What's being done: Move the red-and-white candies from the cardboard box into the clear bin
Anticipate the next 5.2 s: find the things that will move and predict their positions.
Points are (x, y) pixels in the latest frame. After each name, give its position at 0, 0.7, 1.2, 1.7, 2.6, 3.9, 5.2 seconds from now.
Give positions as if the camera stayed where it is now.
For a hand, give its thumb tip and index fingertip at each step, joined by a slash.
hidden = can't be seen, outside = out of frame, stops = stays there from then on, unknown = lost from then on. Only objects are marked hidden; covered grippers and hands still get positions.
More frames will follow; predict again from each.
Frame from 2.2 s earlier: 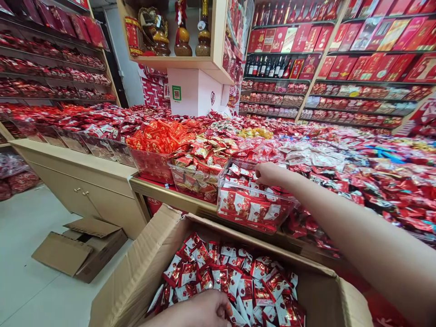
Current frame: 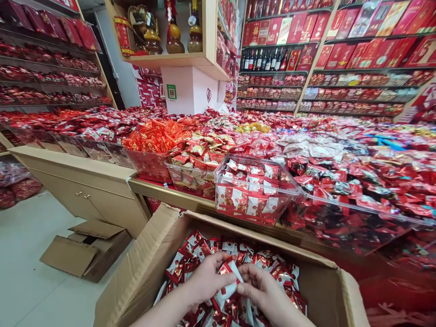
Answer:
small bunch of red-and-white candy packets: (228, 280) (233, 275) (235, 280) (236, 276) (236, 277) (221, 265) (253, 154)
left hand: (239, 278)/(234, 258) (239, 270)/(241, 266) (237, 273)/(232, 285) (236, 261)/(230, 281) (242, 276)/(242, 281) (220, 249)/(219, 242) (228, 257)/(228, 257)
right hand: (238, 282)/(237, 279) (242, 264)/(243, 270) (243, 280)/(245, 278) (252, 262)/(255, 269) (254, 261)/(252, 264) (225, 273)/(231, 270) (251, 161)/(261, 150)

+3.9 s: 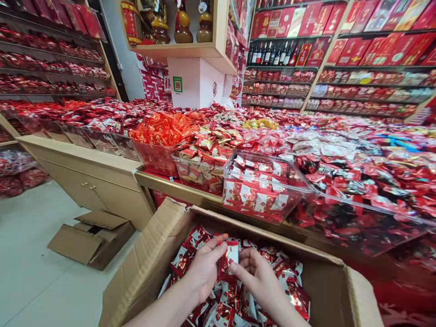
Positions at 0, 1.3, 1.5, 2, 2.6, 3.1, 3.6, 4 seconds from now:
small bunch of red-and-white candy packets: (229, 260) (268, 149) (245, 150) (237, 156) (238, 154) hidden hidden hidden
small bunch of red-and-white candy packets: hidden hidden hidden hidden hidden (233, 292) (248, 260) (252, 267)
left hand: (228, 244)/(227, 237) (236, 252)/(236, 252) (237, 267)/(235, 263) (232, 298)/(235, 290) (222, 315)/(225, 302) (232, 308)/(228, 292) (248, 271)/(243, 259) (247, 262)/(244, 261)
right hand: (233, 267)/(238, 265) (266, 157)/(276, 146) (243, 150)/(252, 147) (237, 155)/(244, 158) (235, 151)/(242, 157) (248, 154)/(247, 158) (258, 256)/(256, 263) (260, 257)/(256, 263)

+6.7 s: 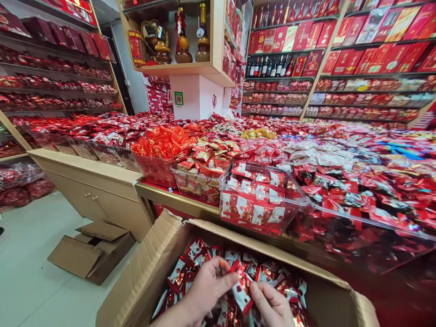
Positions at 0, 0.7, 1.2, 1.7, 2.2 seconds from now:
small bunch of red-and-white candy packets: (242, 287) (236, 292) (236, 287) (237, 296) (243, 306)
left hand: (239, 275)/(229, 274) (234, 272)/(229, 277) (238, 277)/(241, 280) (248, 300)/(244, 289) (245, 282)/(240, 286)

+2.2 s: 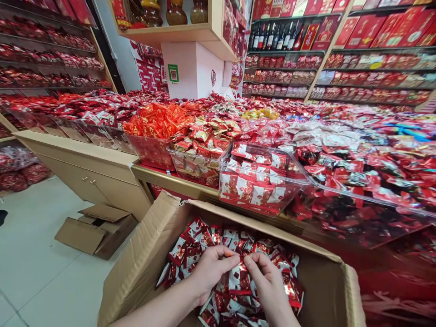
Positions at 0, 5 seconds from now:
left hand: (241, 256)/(237, 259) (233, 257)/(231, 242)
right hand: (246, 258)/(246, 263) (243, 268)/(241, 258)

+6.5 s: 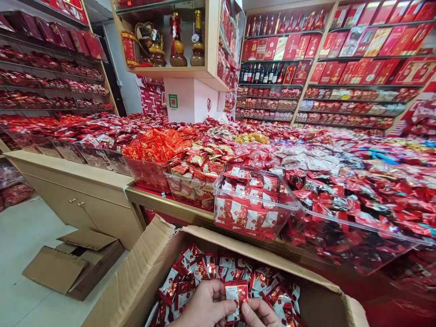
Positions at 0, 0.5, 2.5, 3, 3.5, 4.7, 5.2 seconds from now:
red-and-white candy packet: (236, 301) (237, 292) (249, 175) (251, 177) hidden hidden hidden
red-and-white candy packet: hidden hidden hidden hidden hidden (237, 298) (242, 319)
left hand: (238, 306)/(234, 299) (243, 314)/(241, 290) unknown

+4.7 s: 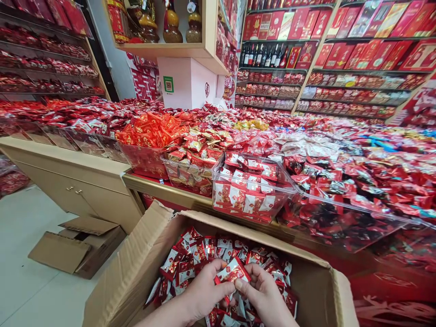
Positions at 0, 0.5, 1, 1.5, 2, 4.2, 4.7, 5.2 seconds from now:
red-and-white candy packet: (232, 273) (237, 291) (240, 287) (240, 284) (249, 260) hidden hidden hidden
red-and-white candy packet: hidden hidden hidden hidden hidden (216, 277) (221, 262) (223, 262)
left hand: (239, 285)/(234, 274) (234, 285)/(239, 277) (237, 279)/(237, 279) (236, 274)/(234, 277) (220, 256)/(225, 265) (213, 280)/(211, 279) (220, 252)/(218, 258) (221, 251)/(220, 255)
right hand: (237, 280)/(239, 279) (243, 298)/(238, 273) (246, 267)/(249, 285) (244, 266)/(246, 279) (254, 262)/(253, 246) unknown

